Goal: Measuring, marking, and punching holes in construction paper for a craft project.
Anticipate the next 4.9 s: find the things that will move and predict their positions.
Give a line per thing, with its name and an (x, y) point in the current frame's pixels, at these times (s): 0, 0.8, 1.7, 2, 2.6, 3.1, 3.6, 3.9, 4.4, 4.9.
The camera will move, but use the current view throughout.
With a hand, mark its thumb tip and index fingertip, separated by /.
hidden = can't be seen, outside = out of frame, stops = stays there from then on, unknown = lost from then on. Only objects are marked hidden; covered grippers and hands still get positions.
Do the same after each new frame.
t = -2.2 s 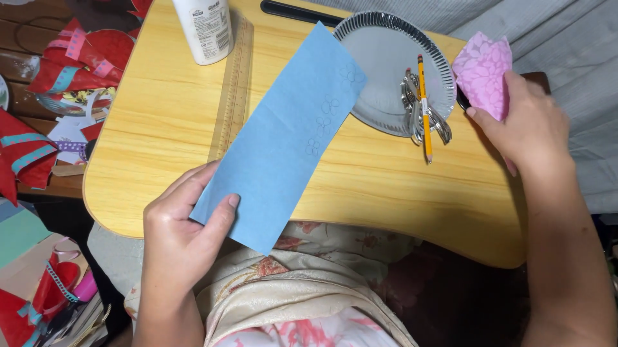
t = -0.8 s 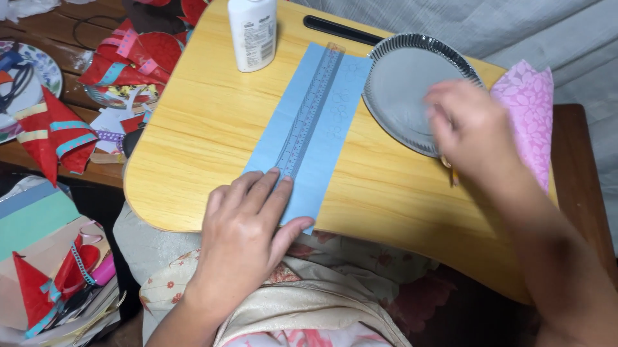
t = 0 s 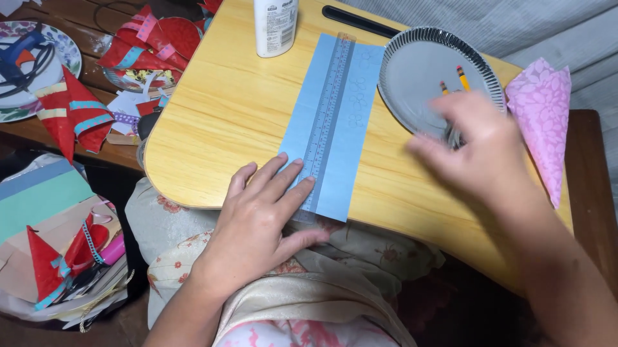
light blue paper sheet: (330, 125) (323, 126) (322, 134) (303, 143) (270, 153) (292, 156) (308, 130) (311, 126) (301, 122) (301, 122)
clear plastic ruler: (326, 123) (322, 129) (322, 137) (303, 156) (287, 143) (306, 121) (319, 124) (327, 124) stops
yellow pencil: (464, 83) (464, 83) (464, 83) (464, 83) (464, 83) (464, 83) (464, 83) (464, 83) (464, 83) (481, 135)
white glue bottle: (276, 24) (280, 20) (295, 2) (291, 5) stops
left hand: (325, 237)/(312, 180) (289, 26)/(280, 8) (307, 4)/outside (279, 32)/outside (216, 170)/(213, 137) (262, 187)/(250, 170) (300, 174)/(294, 141) (302, 167)/(300, 137) (292, 165)/(288, 125) (300, 171)/(298, 142)
right hand: (418, 142)/(433, 102) (328, 180)/(338, 129) (325, 186)/(306, 116) (359, 192)/(297, 153) (301, 167)/(278, 150) (322, 165)/(315, 127) (330, 177)/(329, 130) (336, 176)/(334, 129) (401, 144)/(397, 125) (483, 129)/(483, 106)

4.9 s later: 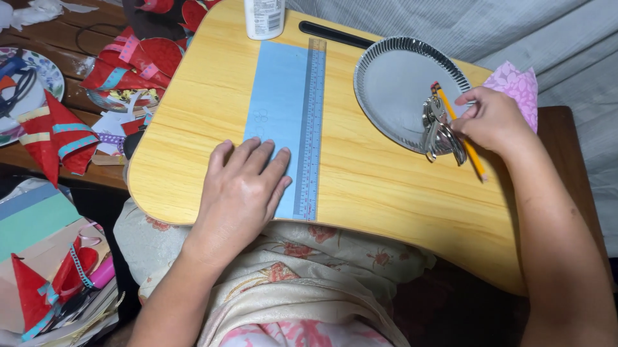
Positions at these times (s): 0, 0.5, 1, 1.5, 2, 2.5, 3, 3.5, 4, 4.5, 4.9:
yellow pencil: (460, 133) (333, 119) (216, 161) (234, 172) (235, 164) (241, 159) (241, 159) (242, 159) (236, 164) (230, 173) (234, 183)
left hand: (285, 177)/(281, 148) (347, 155)/(338, 144) (276, 151)/(279, 132) (274, 188)/(270, 158) (274, 186)/(272, 156) (273, 184)/(271, 152) (274, 183)/(269, 154) stops
right hand: (462, 127)/(461, 104) (358, 113)/(361, 79) (317, 158)/(318, 103) (322, 166)/(325, 109) (321, 168)/(324, 108) (319, 158)/(325, 99) (314, 148)/(322, 92) (316, 144)/(324, 91) (319, 145)/(324, 92) (319, 153)/(324, 92) (321, 158)/(325, 93)

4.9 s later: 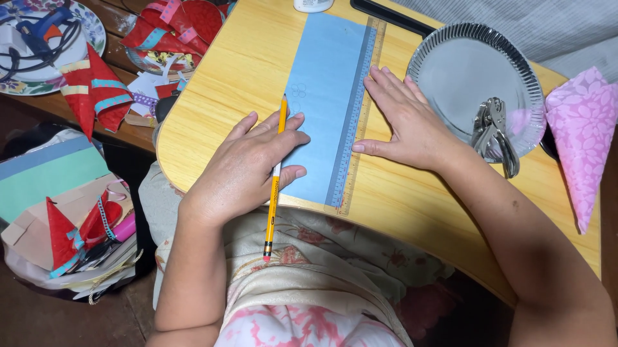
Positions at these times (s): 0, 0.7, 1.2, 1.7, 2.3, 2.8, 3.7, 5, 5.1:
yellow pencil: (276, 176) (275, 177) (275, 177) (274, 176) (292, 123) (298, 95) (319, 83) stops
left hand: (302, 174)/(300, 143) (300, 176)/(299, 144) (301, 176)/(299, 143) (301, 174)/(298, 143) (315, 138)/(320, 98) (320, 118)/(321, 73) (339, 107)/(342, 63) stops

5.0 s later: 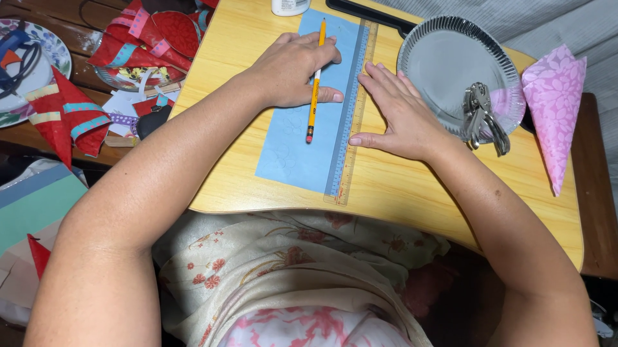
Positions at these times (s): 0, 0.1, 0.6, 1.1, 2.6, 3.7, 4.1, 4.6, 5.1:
yellow pencil: (316, 81) (316, 82) (315, 81) (314, 83) (314, 82) (319, 17) (321, 20) (328, 30) (325, 45)
left hand: (339, 103)/(335, 62) (338, 103)/(335, 62) (339, 104)/(335, 62) (338, 104)/(334, 62) (339, 103)/(334, 62) (344, 17)/(346, 24) (347, 18)/(346, 26) (350, 26)/(350, 31) (349, 44)/(345, 50)

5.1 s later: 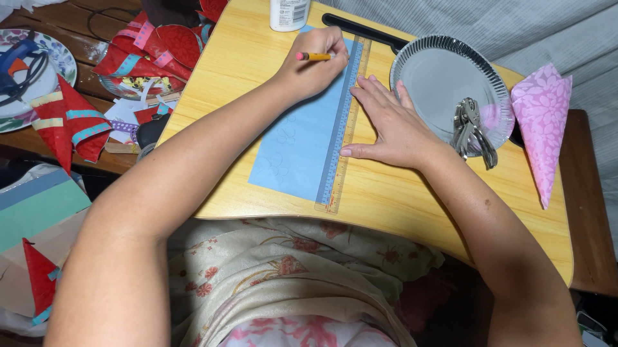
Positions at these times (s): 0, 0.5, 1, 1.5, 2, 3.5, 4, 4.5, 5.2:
clear plastic ruler: (346, 122) (346, 122) (346, 122) (346, 122) (346, 122) (366, 129) (365, 129) (365, 129) hidden
yellow pencil: (321, 56) (297, 120) (269, 178) (243, 207) (240, 209) (282, 79) (275, 88) (264, 98) (264, 98)
left hand: (344, 55)/(340, 61) (326, 113)/(326, 121) (304, 166)/(305, 179) (293, 197)/(288, 210) (291, 201)/(286, 215) (277, 89)/(271, 77) (271, 115)/(264, 92) (77, 93)/(68, 86) (31, 245)/(33, 244)
right hand: (342, 157)/(354, 89) (341, 152)/(356, 90) (342, 152)/(356, 90) (342, 152)/(356, 91) (342, 152)/(356, 91) (375, 154)/(377, 103) (471, 139)/(476, 106) outside/(213, 342) (164, 309)/(160, 308)

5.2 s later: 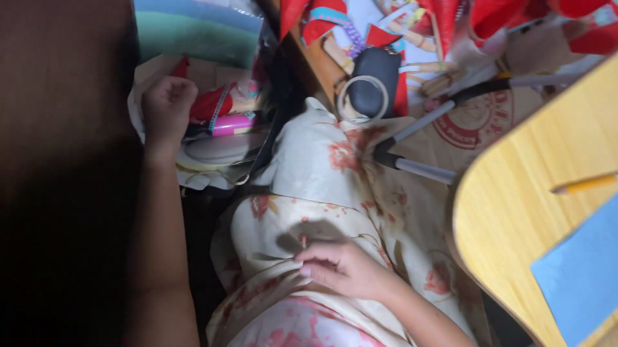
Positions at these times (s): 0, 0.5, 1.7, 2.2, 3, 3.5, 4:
paper bag of craft supplies: (205, 101) (193, 84) (201, 101) (201, 100) (202, 103) (205, 99) (204, 97)
red paper cone with blue trim: (181, 69) (181, 69) (181, 69) (181, 69) (171, 77) (171, 115) hidden
stack of green, blue and tan sheets: (196, 34) (196, 34) (196, 34) (196, 34) (196, 34) (196, 34) (189, 66)
left hand: (192, 90)/(193, 89) (187, 124)/(187, 115) (196, 100)/(199, 101) (224, 126)/(224, 122) (158, 86)/(152, 76) (210, 104)/(215, 99) (204, 128)/(207, 137)
right hand: (305, 271)/(299, 264) (248, 189)/(230, 154) (266, 192)/(268, 164) (266, 190)/(267, 166) (264, 192)/(272, 168) (263, 189)/(265, 171) (263, 185)/(263, 170)

